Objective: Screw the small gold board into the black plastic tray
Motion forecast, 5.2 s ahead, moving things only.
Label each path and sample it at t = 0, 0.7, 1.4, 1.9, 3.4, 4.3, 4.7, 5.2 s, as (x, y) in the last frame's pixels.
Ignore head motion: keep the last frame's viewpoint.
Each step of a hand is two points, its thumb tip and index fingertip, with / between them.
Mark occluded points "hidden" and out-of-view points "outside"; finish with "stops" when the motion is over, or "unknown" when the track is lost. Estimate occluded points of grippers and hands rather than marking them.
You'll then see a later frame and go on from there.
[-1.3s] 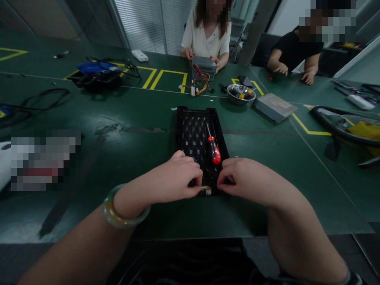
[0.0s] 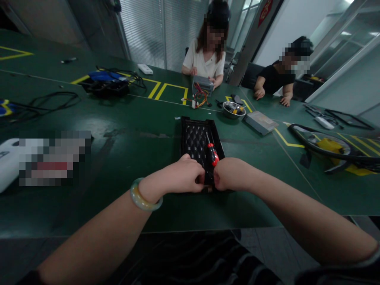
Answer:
red and black screwdriver: (212, 152) (212, 152) (213, 153) hidden (227, 155) (228, 157) (227, 153) (221, 159)
left hand: (203, 186)/(200, 186) (205, 187)/(201, 187) (195, 171)/(192, 174) (191, 172)/(191, 181) (190, 176)/(187, 182) (191, 178)/(188, 182) stops
right hand: (219, 184)/(221, 183) (212, 161)/(212, 163) (220, 158)/(205, 157) unknown

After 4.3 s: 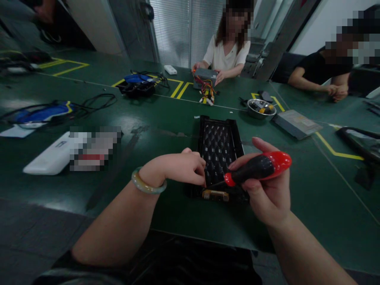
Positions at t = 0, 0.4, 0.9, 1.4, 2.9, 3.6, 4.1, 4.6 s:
red and black screwdriver: (252, 170) (248, 165) (239, 171) (274, 154) (275, 150) (246, 176) (248, 173) (248, 171)
left hand: (206, 184)/(201, 188) (206, 184)/(199, 188) (207, 183)/(200, 188) (203, 182)/(202, 189) (218, 156)/(214, 156) (229, 163)/(225, 146) (231, 167)/(229, 151) (232, 161)/(228, 157)
right hand: (240, 182)/(255, 142) (232, 181)/(253, 142) (220, 188)/(237, 154) (267, 154)/(279, 135) (282, 134)/(276, 141) (232, 168)/(229, 162) (231, 169)/(229, 165) (237, 164)/(235, 160)

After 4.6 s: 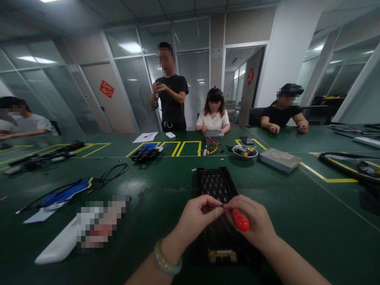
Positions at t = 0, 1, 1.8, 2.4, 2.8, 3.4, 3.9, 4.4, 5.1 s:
red and black screwdriver: (239, 219) (236, 223) (239, 226) (245, 220) (259, 196) (264, 196) (271, 201) (253, 211) (247, 209)
left hand: (224, 210)/(221, 207) (221, 209)/(219, 208) (221, 209)/(219, 208) (219, 207)/(218, 206) (226, 235)/(227, 236) (232, 244)/(230, 246) (231, 246)/(232, 247) (230, 248)/(233, 245) (230, 250)/(233, 245)
right hand: (229, 212)/(225, 209) (229, 211)/(225, 207) (231, 212)/(227, 210) (228, 210)/(228, 206) (244, 193)/(249, 187) (254, 189)/(255, 184) (262, 192)/(260, 190) (236, 214)/(239, 206) (233, 218)/(235, 207)

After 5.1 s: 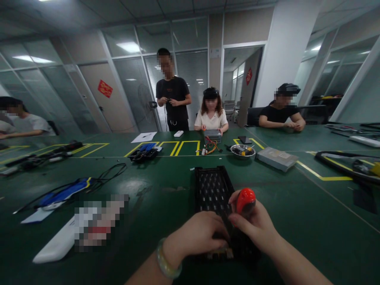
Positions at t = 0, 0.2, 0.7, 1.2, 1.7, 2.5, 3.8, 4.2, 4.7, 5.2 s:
red and black screwdriver: (243, 206) (242, 205) (239, 203) (241, 204) (236, 202) (253, 188) (262, 187) (250, 189) stops
left hand: (226, 247)/(229, 242) (226, 246)/(230, 242) (227, 247)/(229, 242) (227, 247)/(231, 242) (227, 247)/(231, 243) (227, 246)/(232, 243) (210, 208)/(212, 206) (218, 217)/(223, 216) (224, 223)/(225, 221) (225, 218)/(223, 216)
right hand: (229, 215)/(231, 205) (232, 216)/(233, 209) (230, 213)/(229, 197) (235, 212)/(229, 197) (230, 212)/(233, 198) (250, 182)/(251, 181) (257, 177)/(260, 180) (239, 185)/(245, 184) stops

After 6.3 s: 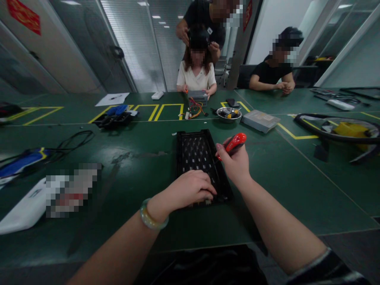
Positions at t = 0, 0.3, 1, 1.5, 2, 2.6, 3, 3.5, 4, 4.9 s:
red and black screwdriver: (230, 147) (230, 147) (243, 148) (237, 160) (237, 159) (237, 160) (237, 159) (237, 160) (230, 163) (225, 160)
left hand: (214, 196)/(217, 195) (214, 199)/(216, 197) (215, 202)/(215, 196) stops
right hand: (218, 145)/(224, 145) (218, 146)/(224, 146) (232, 142)/(237, 142) (223, 153)/(227, 153) (223, 154)/(227, 155) (222, 155)/(226, 155) (223, 154)/(227, 154) (222, 159)/(226, 156) (219, 171)/(220, 157) (220, 167)/(215, 159)

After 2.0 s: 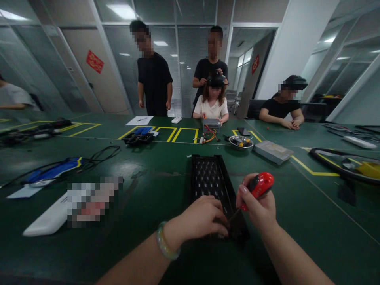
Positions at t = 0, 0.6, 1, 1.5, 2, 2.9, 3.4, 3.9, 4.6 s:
red and black screwdriver: (254, 192) (254, 192) (254, 192) (253, 193) (247, 194) (242, 191) (243, 189) (251, 182) (246, 175)
left hand: (230, 239)/(229, 228) (230, 237)/(230, 227) (230, 239)/(229, 227) (231, 238)/(228, 228) (231, 237)/(228, 228) (229, 238)/(229, 230) (229, 237)/(229, 229) (229, 237)/(229, 229) (222, 202)/(225, 207)
right hand: (240, 186)/(244, 186) (240, 186)/(243, 187) (241, 186)/(244, 186) (239, 190)/(243, 187) (238, 202)/(238, 188) (238, 198)/(233, 189) (232, 195)/(233, 191) (242, 184)/(242, 182) (237, 175)/(238, 169)

